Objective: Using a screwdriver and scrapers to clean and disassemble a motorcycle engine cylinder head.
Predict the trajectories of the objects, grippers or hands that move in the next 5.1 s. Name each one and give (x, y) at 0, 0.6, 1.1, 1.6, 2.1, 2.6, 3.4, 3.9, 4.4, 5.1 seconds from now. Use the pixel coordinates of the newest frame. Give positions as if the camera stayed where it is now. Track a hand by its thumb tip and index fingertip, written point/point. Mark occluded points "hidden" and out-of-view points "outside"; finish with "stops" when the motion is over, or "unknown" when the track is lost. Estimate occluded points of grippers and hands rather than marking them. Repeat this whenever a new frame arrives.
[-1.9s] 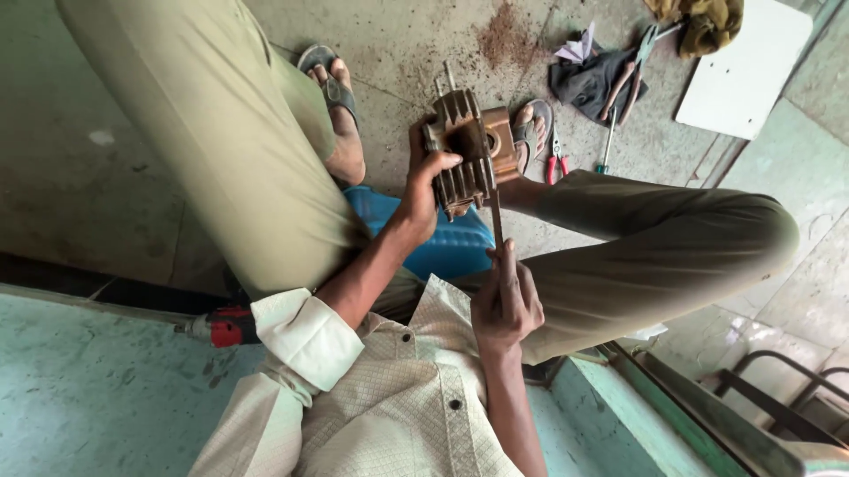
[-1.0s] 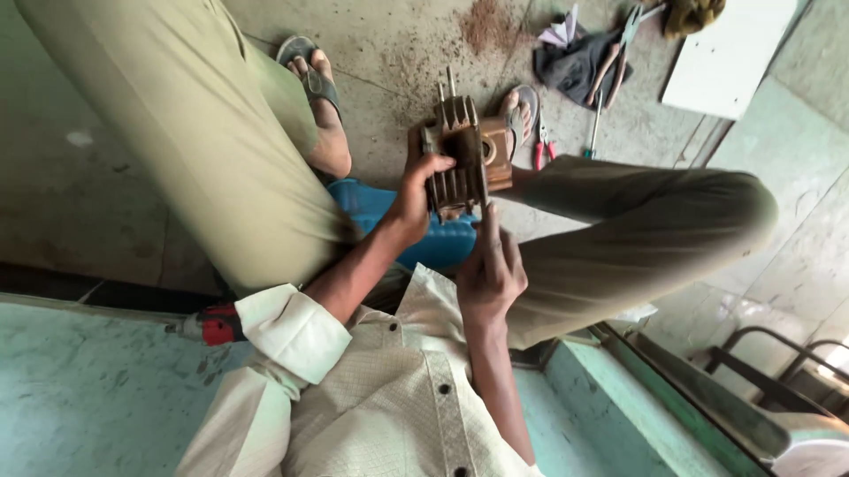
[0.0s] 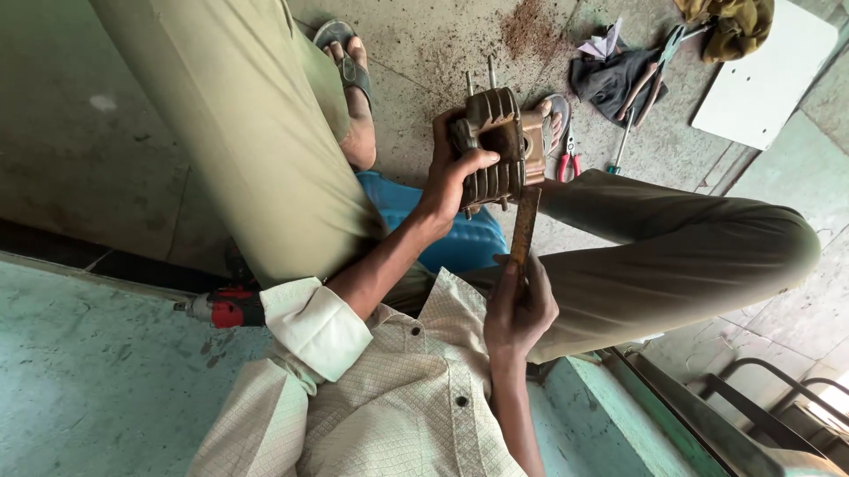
finned metal engine cylinder head: (497, 148) (498, 146) (493, 144) (498, 150) (485, 136) stops
flat rusty scraper blade: (524, 231) (503, 218) (503, 206) (504, 216) (504, 206) (507, 202) (492, 209) (488, 211) (497, 204) (497, 215)
left hand: (489, 155)/(469, 111) (487, 155)/(467, 110) (487, 157)/(458, 106) (490, 156)/(466, 113) (483, 141)/(449, 104) (476, 140)/(457, 120) (473, 139)/(453, 109) (481, 145)/(449, 102) (489, 149)/(455, 102) (470, 143)/(462, 111)
right hand: (515, 263)/(517, 244) (504, 259)/(519, 225) (504, 254)/(515, 214) (505, 257)/(519, 225) (507, 250)/(516, 216) (508, 231)/(520, 202) (500, 246)/(509, 210) (496, 245)/(502, 212) (501, 243)/(511, 204) (502, 255)/(513, 221)

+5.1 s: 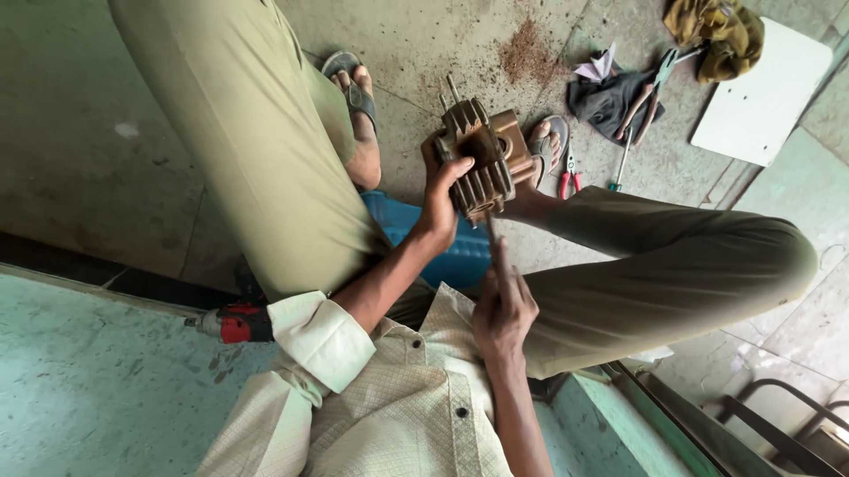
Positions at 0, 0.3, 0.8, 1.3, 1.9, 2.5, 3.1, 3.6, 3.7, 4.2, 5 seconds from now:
finned metal engine cylinder head: (484, 158) (490, 161) (487, 157) (479, 156) (474, 154) (469, 150) (451, 140) (454, 141) (454, 142) (455, 142) (490, 162)
flat rusty scraper blade: (492, 231) (483, 225) (485, 227) (511, 248) (506, 238) (482, 223) (518, 214) (501, 222) (511, 223) (493, 204) (559, 233)
left hand: (466, 163)/(459, 133) (476, 167)/(454, 127) (473, 161)/(453, 130) (447, 144)/(483, 140) (437, 139)/(479, 147) (445, 151)/(467, 154) (408, 133)/(469, 140) (411, 127)/(473, 136) (414, 128)/(471, 134) (425, 138)/(457, 139) (461, 177)/(480, 136)
right hand: (498, 270)/(507, 236) (493, 269)/(493, 229) (494, 273)/(497, 227) (519, 285)/(525, 252) (531, 285)/(521, 245) (487, 235)/(490, 256) (524, 234)/(522, 243) (508, 247)/(522, 211) (515, 241)/(534, 210) (510, 225)/(505, 213) (561, 254)/(559, 236)

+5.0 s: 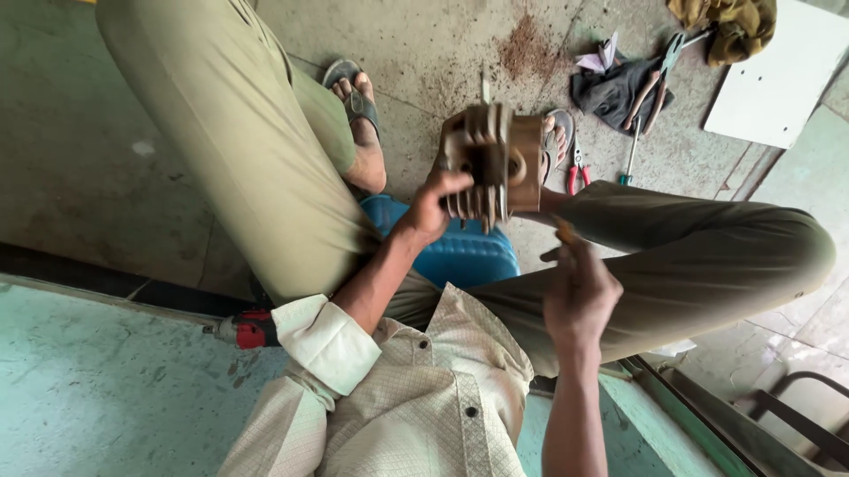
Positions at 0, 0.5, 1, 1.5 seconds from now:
flat rusty scraper blade: (564, 231) (568, 224) (541, 211) (523, 191)
left hand: (461, 179)/(480, 137) (496, 206)/(461, 106) (496, 204)/(455, 108) (500, 193)/(449, 115)
right hand: (567, 251)/(564, 233) (574, 239)/(567, 219) (542, 239)/(554, 191) (523, 245)/(533, 184)

